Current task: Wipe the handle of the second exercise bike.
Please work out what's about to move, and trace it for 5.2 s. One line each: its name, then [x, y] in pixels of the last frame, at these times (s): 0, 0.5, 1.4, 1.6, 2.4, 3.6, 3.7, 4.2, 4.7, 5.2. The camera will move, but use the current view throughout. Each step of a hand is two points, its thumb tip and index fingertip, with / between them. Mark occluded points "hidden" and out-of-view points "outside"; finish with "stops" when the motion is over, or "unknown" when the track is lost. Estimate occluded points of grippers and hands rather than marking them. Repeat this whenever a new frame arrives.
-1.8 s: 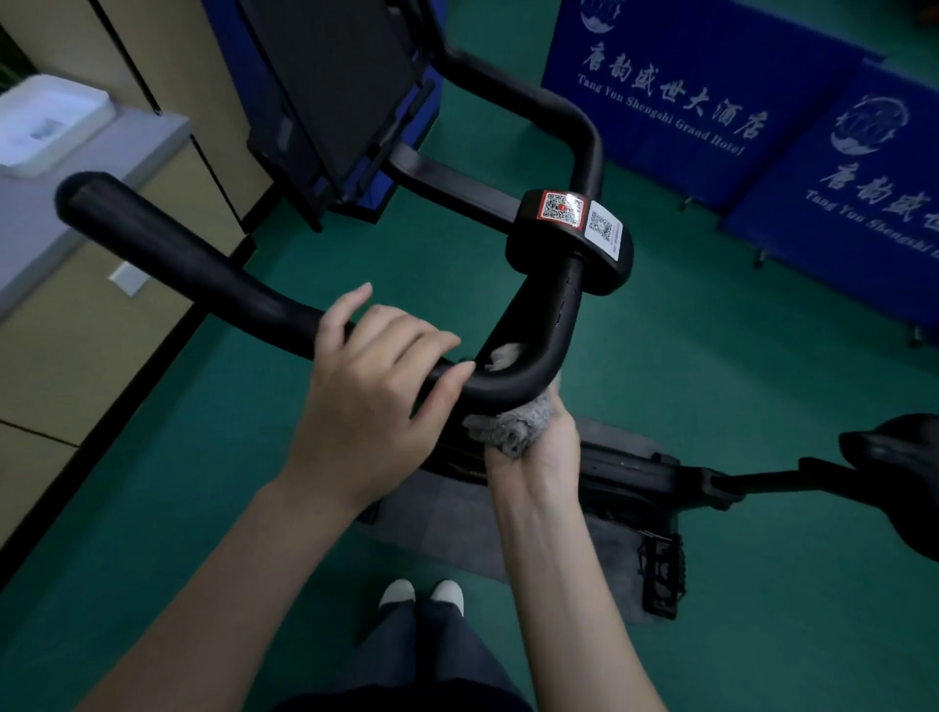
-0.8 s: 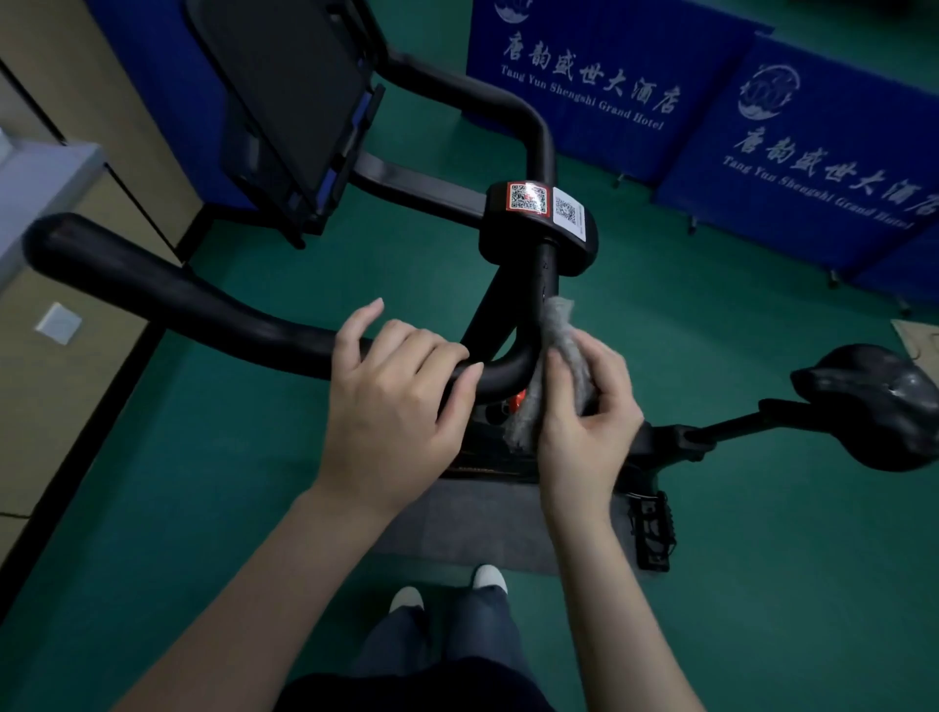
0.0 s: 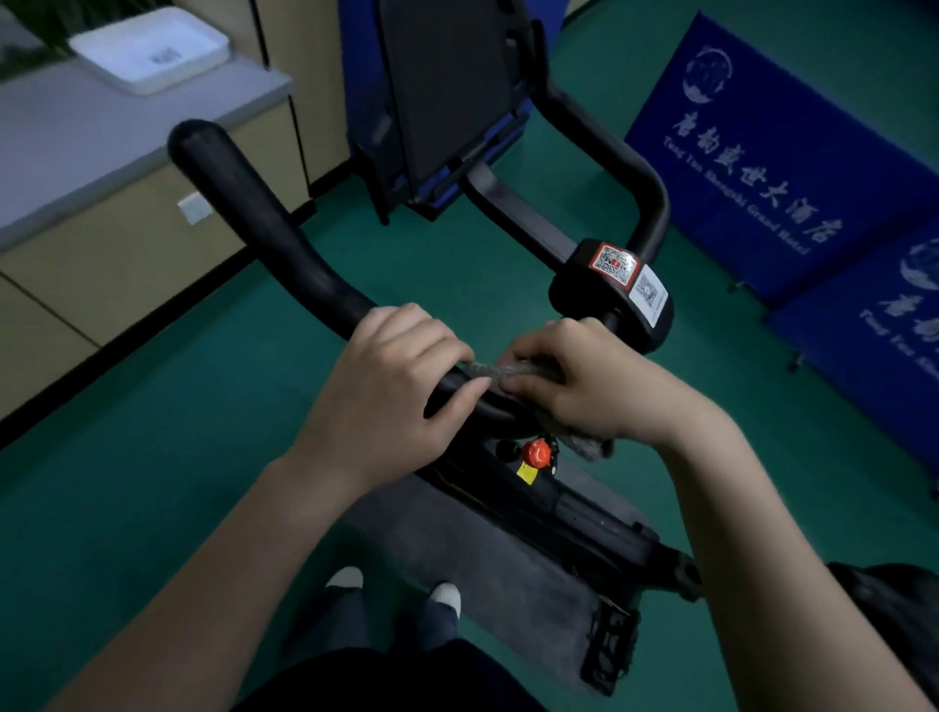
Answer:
folded gray cloth: [534, 385] [574, 359] [623, 337] [617, 358] [579, 400] [582, 296] [561, 309] [561, 368] [560, 330] [626, 359]
left hand: [485, 369]/[460, 362] [529, 377]/[501, 378] [563, 392]/[536, 381] [562, 391]/[533, 381] [566, 392]/[537, 381] [569, 399]/[519, 389] [563, 402]/[511, 390] [562, 405]/[496, 398] [567, 379]/[504, 393] [575, 391]/[533, 389]
right hand: [500, 377]/[492, 382] [565, 349]/[555, 339] [626, 334]/[627, 317] [616, 357]/[621, 343] [595, 379]/[588, 378] [588, 298]/[580, 295] [559, 308]/[557, 306] [515, 382]/[507, 388] [556, 315]/[558, 322] [635, 356]/[632, 335]

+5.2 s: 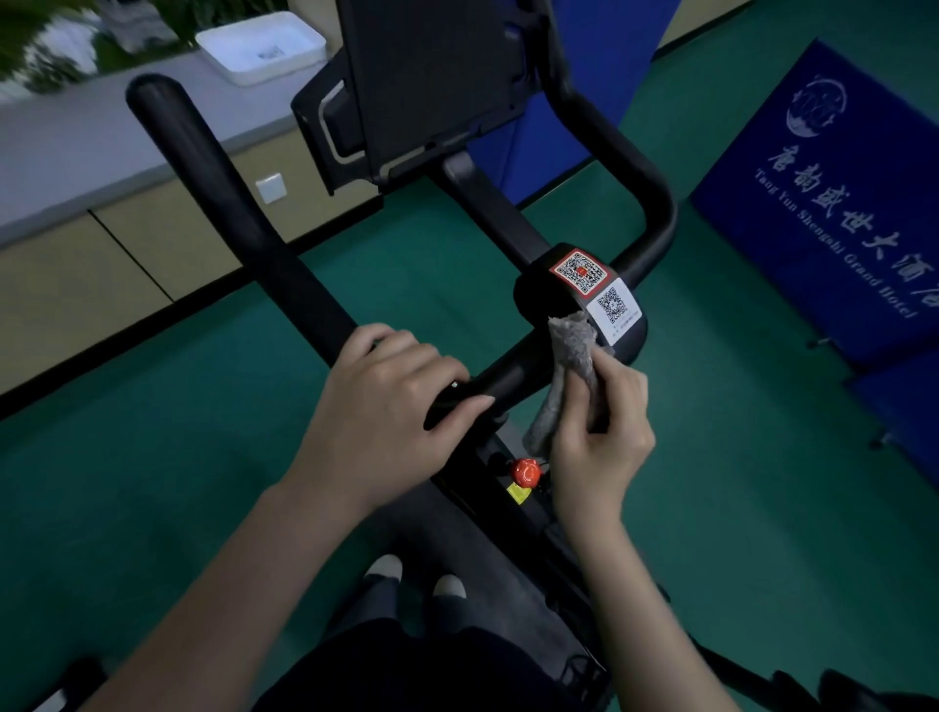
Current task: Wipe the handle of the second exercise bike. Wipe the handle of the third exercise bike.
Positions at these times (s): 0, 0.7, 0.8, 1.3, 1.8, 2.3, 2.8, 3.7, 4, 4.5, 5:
folded gray cloth: [569, 373] [556, 455] [537, 465] [402, 548] outside outside outside hidden hidden hidden hidden
left hand: [487, 392]/[456, 385] [481, 437]/[457, 402] [448, 461]/[423, 416] [235, 658]/[193, 615] outside outside outside unknown
right hand: [579, 372]/[580, 348] [555, 436]/[547, 421] [534, 444]/[526, 430] [388, 524]/[378, 512] outside outside outside unknown

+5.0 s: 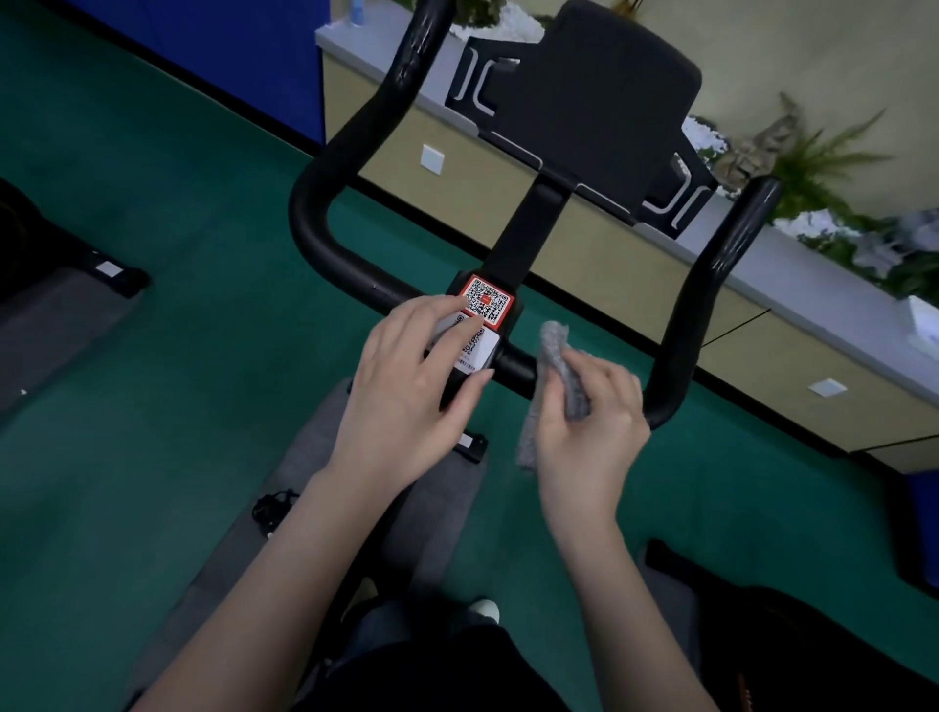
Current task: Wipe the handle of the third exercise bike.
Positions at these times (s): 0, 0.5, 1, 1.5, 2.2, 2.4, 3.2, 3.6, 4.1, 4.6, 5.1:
folded gray cloth: [553, 388] [536, 362] [569, 369] [565, 378] [560, 400] [559, 450] [505, 446] [531, 463] [643, 459] [636, 444] [646, 435]
left hand: [477, 365]/[467, 320] [478, 364]/[472, 313] [480, 365]/[471, 314] [508, 360]/[513, 328] [490, 350]/[510, 318] [494, 351]/[511, 318] [496, 354]/[510, 319] [538, 385]/[537, 346] [557, 398]/[548, 360] stops
right hand: [554, 373]/[564, 348] [531, 322]/[523, 321] [529, 341]/[533, 356] [563, 345]/[559, 342] [567, 391]/[575, 373] [567, 432]/[575, 412] [524, 415]/[528, 397] [551, 430]/[550, 420] [663, 454]/[683, 443] [649, 439]/[662, 418] [655, 421]/[657, 398]

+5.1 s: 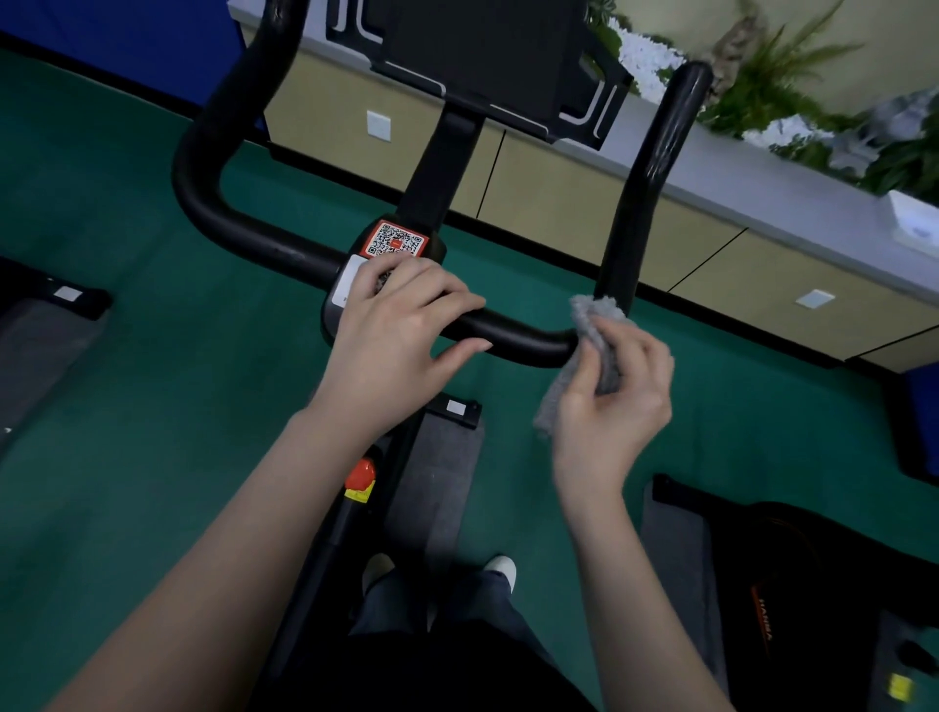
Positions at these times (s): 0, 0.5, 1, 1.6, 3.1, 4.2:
folded gray cloth: [585, 360] [555, 339] [581, 326] [583, 324] [546, 386] [618, 352]
left hand: [486, 335]/[473, 297] [488, 333]/[474, 299] [487, 335]/[473, 298] [488, 335]/[475, 300] [551, 349]/[532, 322] [584, 348]/[561, 323]
right hand: [593, 344]/[592, 319] [544, 298]/[523, 312] [523, 321]/[524, 327] [553, 300]/[548, 307] [569, 358]/[565, 341] [636, 338]/[640, 322]

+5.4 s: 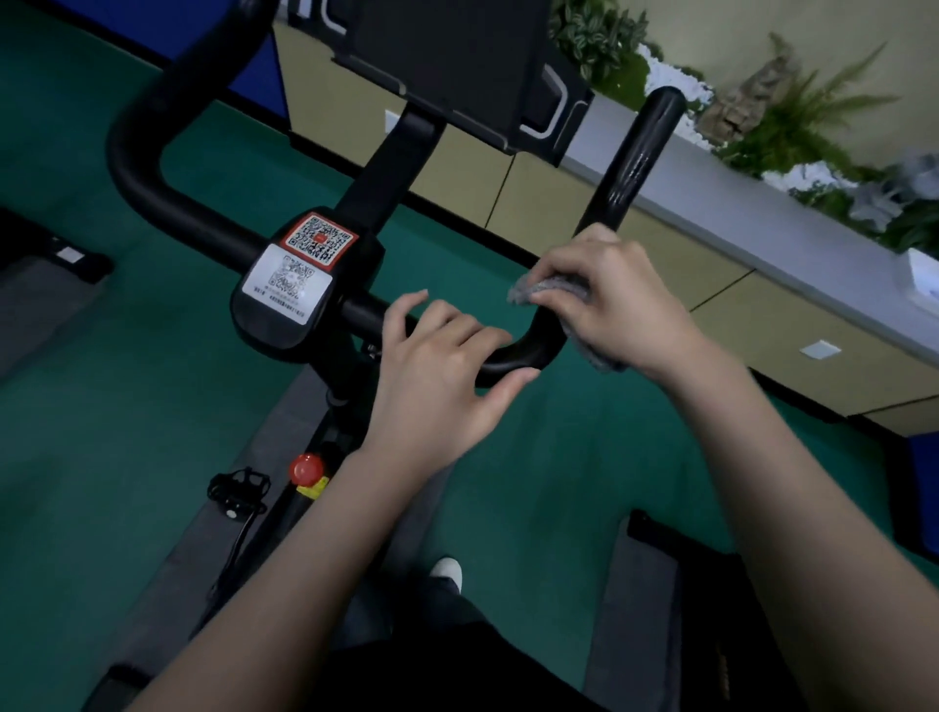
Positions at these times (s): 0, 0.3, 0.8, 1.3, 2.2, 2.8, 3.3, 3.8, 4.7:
folded gray cloth: [568, 305] [573, 300] [576, 279] [580, 294] [580, 328] [554, 391] [566, 337] [611, 268] [583, 235]
left hand: [532, 362]/[500, 345] [538, 361]/[508, 344] [543, 363]/[506, 343] [563, 342]/[527, 327] [556, 340]/[523, 327] [563, 342]/[533, 325] [570, 333]/[534, 312] [582, 303]/[563, 266] [580, 301]/[556, 271]
right hand: [526, 290]/[522, 291] [513, 310]/[516, 308] [521, 303]/[524, 302] [574, 273]/[567, 261] [589, 315]/[593, 306] [550, 337]/[548, 334] [588, 301]/[578, 291] [618, 245]/[611, 233] [561, 219]/[552, 231]

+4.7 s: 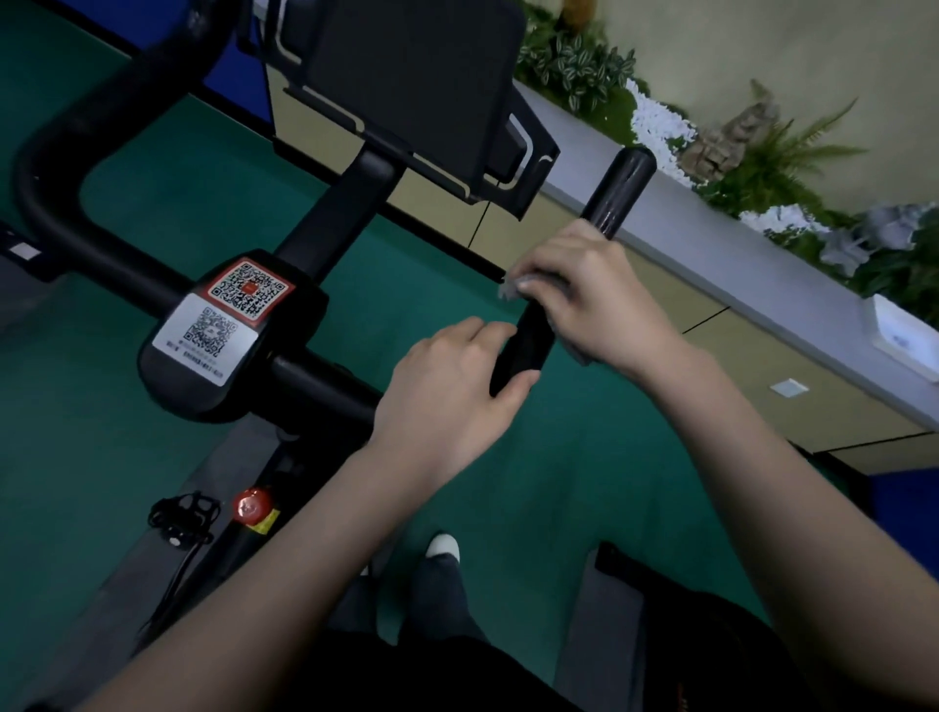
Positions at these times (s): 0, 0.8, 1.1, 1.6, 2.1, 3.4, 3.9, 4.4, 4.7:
folded gray cloth: [543, 294] [587, 289] [593, 292] [593, 285] [623, 227] [542, 238] [583, 194] [586, 204] [625, 151]
left hand: [535, 366]/[513, 329] [559, 314]/[541, 279] [558, 317]/[546, 282] [577, 306]/[550, 268] [567, 300]/[554, 270] [568, 297]/[547, 280] [569, 296]/[548, 281] [574, 285]/[547, 266] [591, 274]/[561, 240]
right hand: [520, 275]/[511, 286] [592, 282]/[587, 270] [610, 278]/[614, 269] [609, 265]/[616, 257] [623, 211]/[625, 196] [541, 227]/[535, 237] [577, 184]/[559, 200] [575, 200]/[562, 216] [602, 126]/[592, 137]

